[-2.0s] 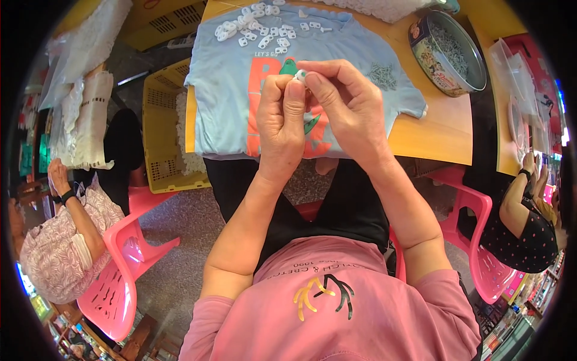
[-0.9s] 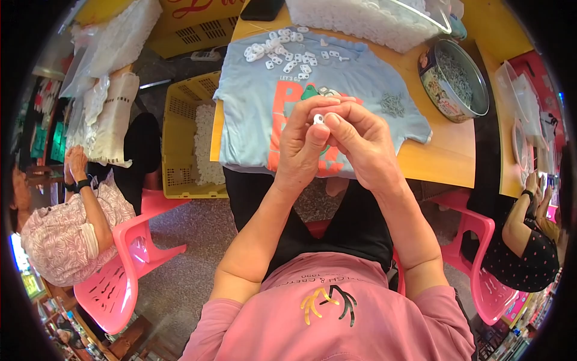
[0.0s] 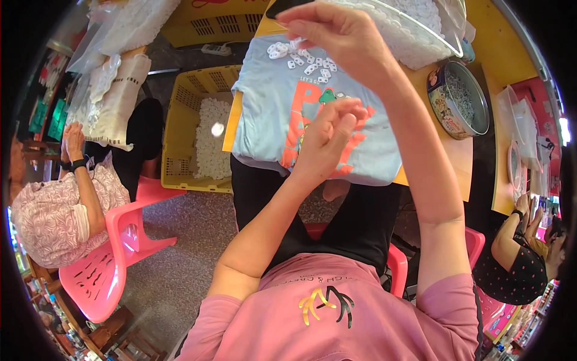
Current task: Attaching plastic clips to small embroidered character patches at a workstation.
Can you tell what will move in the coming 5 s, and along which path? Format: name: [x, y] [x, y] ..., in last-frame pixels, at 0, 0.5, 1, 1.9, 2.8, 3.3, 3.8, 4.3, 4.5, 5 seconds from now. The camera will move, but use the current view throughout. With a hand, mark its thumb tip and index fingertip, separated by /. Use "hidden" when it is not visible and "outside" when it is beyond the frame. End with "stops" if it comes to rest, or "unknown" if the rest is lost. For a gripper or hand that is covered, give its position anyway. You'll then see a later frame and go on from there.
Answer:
white plastic clip piece: hidden hidden [356, 100] [351, 117] [349, 115] [349, 115] [352, 117] stops
left hand: [353, 117]/[359, 106] [363, 128]/[368, 123] [349, 118]/[349, 109] [349, 120]/[347, 116] [347, 122]/[349, 121] [345, 119]/[348, 116] [350, 121]/[351, 119] stops
right hand: [298, 26]/[286, 20] [328, 81]/[323, 70] [365, 100]/[355, 95] [360, 120]/[356, 116] [360, 119]/[359, 115] [397, 128]/[399, 123] [388, 127]/[390, 123] [377, 115]/[369, 112] [371, 114]/[362, 114] [371, 113]/[362, 115]

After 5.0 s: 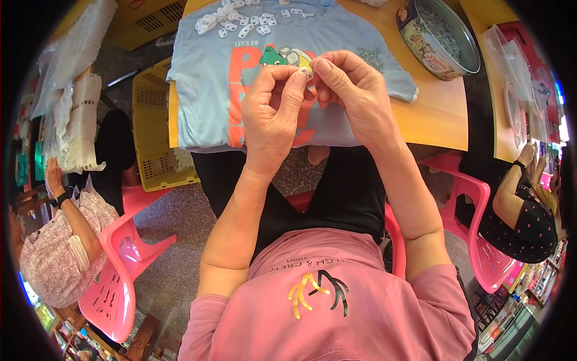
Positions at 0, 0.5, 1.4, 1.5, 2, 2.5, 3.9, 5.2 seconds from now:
right hand: [322, 61]/[313, 66] [319, 61]/[311, 66] [307, 65]/[309, 68] [306, 65]/[308, 68] [308, 65]/[310, 66] [321, 69]/[327, 65] [306, 73]/[315, 72] [314, 74]/[324, 74]

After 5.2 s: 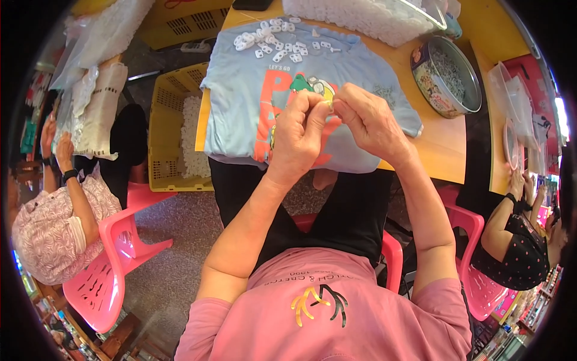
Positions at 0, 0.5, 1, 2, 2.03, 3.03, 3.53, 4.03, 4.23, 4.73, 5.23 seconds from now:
white plastic clip piece: [329, 104] [327, 103] [325, 102] [322, 98] [321, 98] [316, 97] [316, 97] [296, 92] [284, 90] [300, 93] [312, 95]
white plastic clip piece: hidden hidden hidden [300, 31] [302, 30] [330, 89] [332, 90] [309, 100] [309, 100] [322, 93] [335, 96]
left hand: [327, 105]/[327, 110] [322, 107]/[322, 110] [321, 104]/[322, 109] [318, 101]/[321, 105] [318, 101]/[321, 105] [315, 100]/[318, 102] [317, 99]/[319, 102] [294, 95]/[301, 96] [279, 92]/[287, 93] [294, 94]/[302, 95] [306, 97]/[313, 96]
right hand: [337, 106]/[344, 106] [333, 104]/[339, 106] [331, 105]/[338, 104] [301, 32]/[301, 23] [302, 33]/[302, 22] [345, 92]/[331, 87] [342, 94]/[336, 86] [350, 89]/[343, 81] [327, 96]/[322, 88] [329, 98]/[325, 88] [346, 98]/[335, 89]

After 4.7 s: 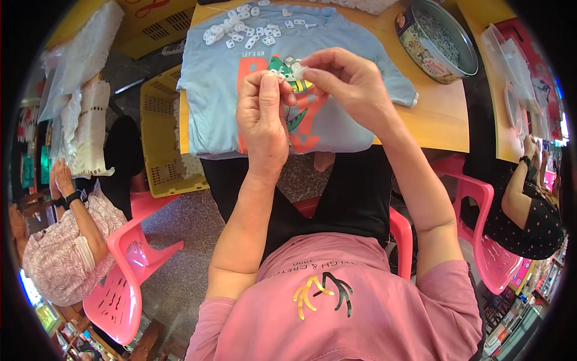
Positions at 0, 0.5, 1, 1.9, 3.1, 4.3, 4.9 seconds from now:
white plastic clip piece: [275, 75] [289, 75] [297, 77] [300, 77] [289, 76] [284, 82] [128, 124]
white plastic clip piece: [299, 71] [313, 72] [315, 68] [314, 66] [295, 68] [285, 79] [126, 122]
left hand: [269, 77]/[278, 77] [282, 78]/[290, 76] [291, 78]/[300, 77] [295, 80]/[300, 78] [285, 79]/[291, 79] [279, 88]/[300, 63] [285, 77]/[286, 59]
right hand: [308, 75]/[303, 65] [326, 73]/[315, 65] [325, 73]/[317, 60] [323, 73]/[319, 59] [310, 70]/[301, 62] [299, 84]/[291, 75] [173, 48]/[169, 46]

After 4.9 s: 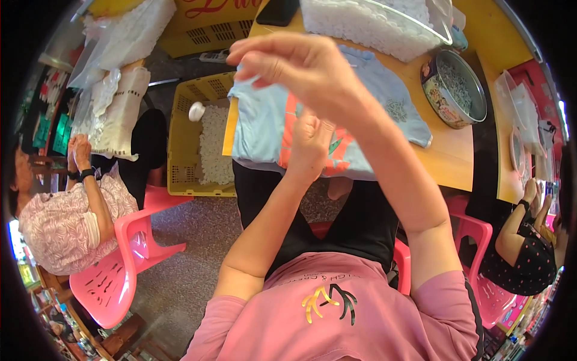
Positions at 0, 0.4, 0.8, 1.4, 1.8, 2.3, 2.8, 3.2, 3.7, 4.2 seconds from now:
white plastic clip piece: hidden hidden hidden hidden [329, 72] [344, 107] [345, 111] [344, 119] [349, 112] [349, 118]
left hand: [330, 108]/[331, 93] [341, 111]/[347, 96] [343, 112]/[351, 100] [342, 112]/[351, 100] [331, 109]/[333, 98] [337, 112]/[342, 101] [337, 113]/[343, 104] [337, 117]/[339, 110] [343, 115]/[343, 109] [344, 121]/[344, 117]
right hand: [258, 61]/[247, 57] [304, 48]/[310, 44] [298, 64]/[302, 59] [294, 62]/[296, 59] [334, 74]/[334, 82] [358, 106]/[348, 113] [359, 107]/[354, 121] [355, 113]/[349, 132] [359, 115]/[350, 117] [359, 124]/[357, 117]

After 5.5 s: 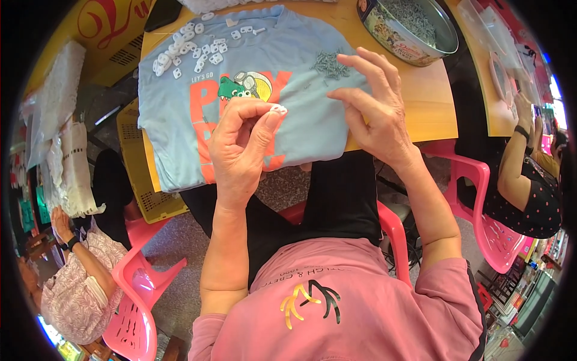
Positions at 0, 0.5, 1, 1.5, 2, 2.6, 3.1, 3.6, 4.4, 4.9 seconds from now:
white plastic clip piece: [279, 110] [271, 106] [267, 103] [270, 102] [273, 102] [272, 102] [264, 101] [258, 97] [265, 102] [265, 106]
small metal spring: hidden hidden [303, 79] [280, 96] [279, 102] [279, 102] [271, 102] [271, 103] [272, 104] [270, 107]
left hand: [279, 117]/[274, 111] [269, 113]/[266, 107] [264, 108]/[263, 101] [266, 107]/[267, 101] [270, 108]/[269, 104] [271, 107]/[268, 107] [265, 104]/[263, 104] [259, 103]/[258, 101] [261, 106]/[262, 105] [256, 106]/[265, 113]
right hand: [352, 101]/[336, 94] [321, 87]/[320, 80] [312, 86]/[312, 77] [287, 87]/[283, 88] [277, 82]/[280, 94] [274, 87]/[278, 91] [265, 87]/[274, 92] [256, 85]/[269, 92] [275, 93]/[284, 92] [276, 94]/[283, 97]

